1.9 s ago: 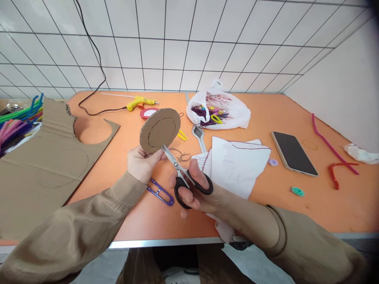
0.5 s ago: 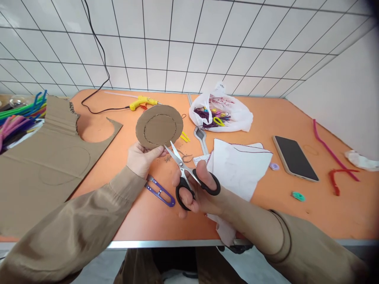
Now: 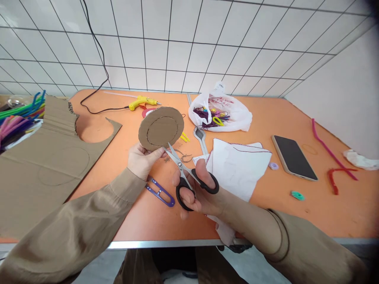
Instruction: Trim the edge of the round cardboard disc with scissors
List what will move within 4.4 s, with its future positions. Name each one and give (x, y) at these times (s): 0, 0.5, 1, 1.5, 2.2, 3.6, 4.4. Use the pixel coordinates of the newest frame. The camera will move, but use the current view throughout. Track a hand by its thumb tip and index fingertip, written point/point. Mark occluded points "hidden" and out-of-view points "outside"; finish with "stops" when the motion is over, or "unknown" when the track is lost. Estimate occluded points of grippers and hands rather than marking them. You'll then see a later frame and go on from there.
round cardboard disc: (161, 129) (161, 130) (161, 131) (162, 131) (153, 126) (173, 137) (151, 122)
black-handled scissors: (186, 173) (186, 172) (185, 172) (186, 173) (183, 173) (177, 180) (186, 168)
left hand: (171, 148)/(163, 144) (169, 148)/(163, 147) (170, 150)/(165, 149) (169, 151)/(164, 150) (162, 144)/(158, 141) (172, 147)/(178, 151) (161, 140)/(151, 133)
right hand: (198, 156)/(177, 185) (199, 152)/(177, 183) (198, 153)/(173, 185) (195, 155)/(175, 190) (198, 159)/(177, 189) (174, 190)/(175, 178) (179, 178)/(173, 157)

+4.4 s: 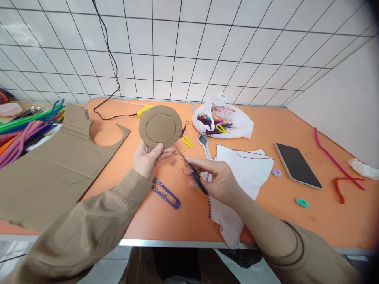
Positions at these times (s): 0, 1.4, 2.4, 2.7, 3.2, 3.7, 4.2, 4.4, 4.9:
round cardboard disc: (160, 128) (162, 147) (161, 141) stops
black-handled scissors: (192, 170) (202, 155) (196, 168) (198, 167) (197, 168) (196, 169) (194, 167) (193, 167) (193, 170)
left hand: (170, 144)/(160, 138) (151, 133)/(161, 134) (152, 133)/(156, 132) (157, 136)/(160, 135) (161, 140)/(162, 133) (163, 140)/(162, 133) (159, 136)/(157, 132) stops
right hand: (186, 179)/(180, 160) (205, 160)/(188, 158) (198, 165)/(187, 175) (201, 161)/(188, 173) (199, 163)/(188, 175) (196, 163)/(188, 177) (195, 161)/(186, 174) (196, 163)/(185, 175) (187, 173)/(188, 178)

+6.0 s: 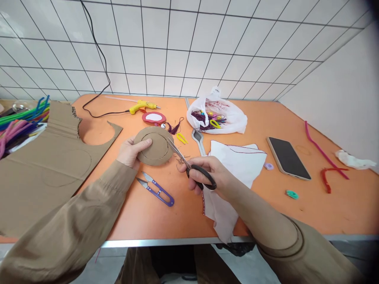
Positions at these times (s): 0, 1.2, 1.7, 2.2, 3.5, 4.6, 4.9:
round cardboard disc: (155, 146) (164, 150) (172, 151) (172, 144) (174, 146) stops
black-handled scissors: (189, 166) (188, 167) (189, 164) (185, 170) (185, 175) (180, 176) (178, 176)
left hand: (154, 138)/(154, 135) (152, 136)/(162, 136) (160, 144)/(160, 145) (163, 143)/(158, 144) (167, 147)/(165, 149) (164, 145)/(159, 146) (161, 145)/(160, 144)
right hand: (185, 172)/(182, 174) (190, 168)/(179, 176) (189, 164)/(179, 173) (184, 168)/(177, 179) (178, 181)/(188, 188) (171, 181)/(180, 188) (168, 185)/(175, 187)

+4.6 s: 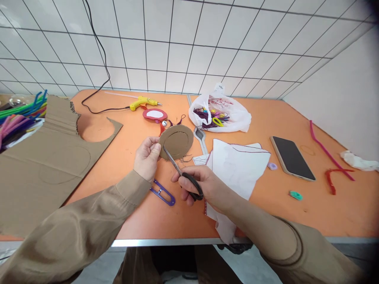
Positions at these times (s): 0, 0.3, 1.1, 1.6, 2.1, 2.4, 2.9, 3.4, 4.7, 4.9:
round cardboard disc: (176, 143) (177, 143) (174, 141) (174, 141) (177, 145) (178, 144) (175, 138) (175, 137) (171, 131) (171, 131)
right hand: (173, 181)/(181, 188) (169, 184)/(176, 186) (174, 182)/(185, 188) (173, 181)/(181, 187) (172, 187)/(188, 193) (171, 191)/(188, 197) (174, 185)/(189, 189) (176, 182)/(192, 186) (180, 181)/(195, 185) (183, 181)/(191, 185)

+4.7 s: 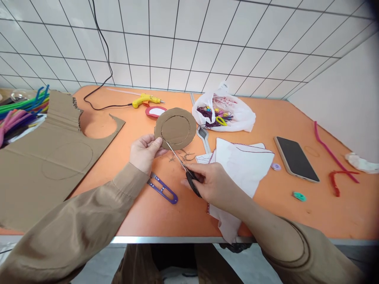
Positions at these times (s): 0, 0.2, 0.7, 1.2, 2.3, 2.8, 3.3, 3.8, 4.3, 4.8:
round cardboard disc: (175, 129) (175, 129) (176, 130) (176, 131) (179, 136) (179, 137) (177, 133) (175, 134) (176, 137) (179, 138)
left hand: (169, 137)/(164, 140) (170, 140)/(163, 139) (171, 140)/(165, 137) (171, 140)/(165, 139) (174, 145)/(169, 145) (174, 145)/(168, 145) (170, 143)/(163, 138) (170, 142)/(164, 134) (171, 142)/(165, 134) (173, 148)/(169, 140)
right hand: (184, 179)/(198, 184) (186, 179)/(194, 184) (182, 181)/(196, 184) (183, 179)/(182, 175) (180, 183)/(183, 181) (180, 185)/(184, 186) (181, 186)/(185, 185) (181, 181)/(185, 179) (183, 179)/(184, 177) (180, 184)/(186, 186)

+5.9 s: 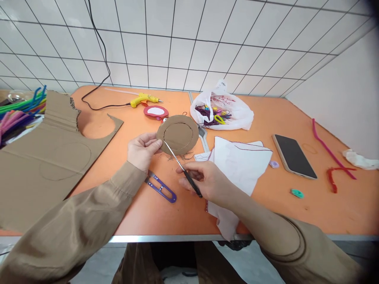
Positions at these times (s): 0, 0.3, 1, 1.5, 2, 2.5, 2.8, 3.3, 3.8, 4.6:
round cardboard disc: (178, 135) (171, 129) (173, 135) (175, 138) (174, 134) (175, 135) (176, 136) (175, 135) (177, 134) (174, 132)
black-handled scissors: (184, 171) (185, 172) (189, 168) (189, 168) (188, 168) (190, 169) (191, 171) (188, 168) (191, 165) (188, 168)
left hand: (168, 138)/(161, 135) (161, 135)/(155, 132) (165, 137)/(159, 133) (168, 143)/(165, 138) (165, 138)/(160, 135) (169, 143)/(166, 138) (169, 144)/(168, 140) (169, 139)/(164, 134) (174, 143)/(168, 138) (166, 141)/(164, 135)
right hand: (176, 182)/(181, 183) (179, 185)/(183, 184) (181, 176)/(181, 178) (180, 176)/(192, 184) (179, 178)/(181, 179) (181, 176)/(192, 184) (182, 179)/(196, 186) (180, 175)/(188, 182) (187, 167)/(182, 176) (177, 181)/(184, 180)

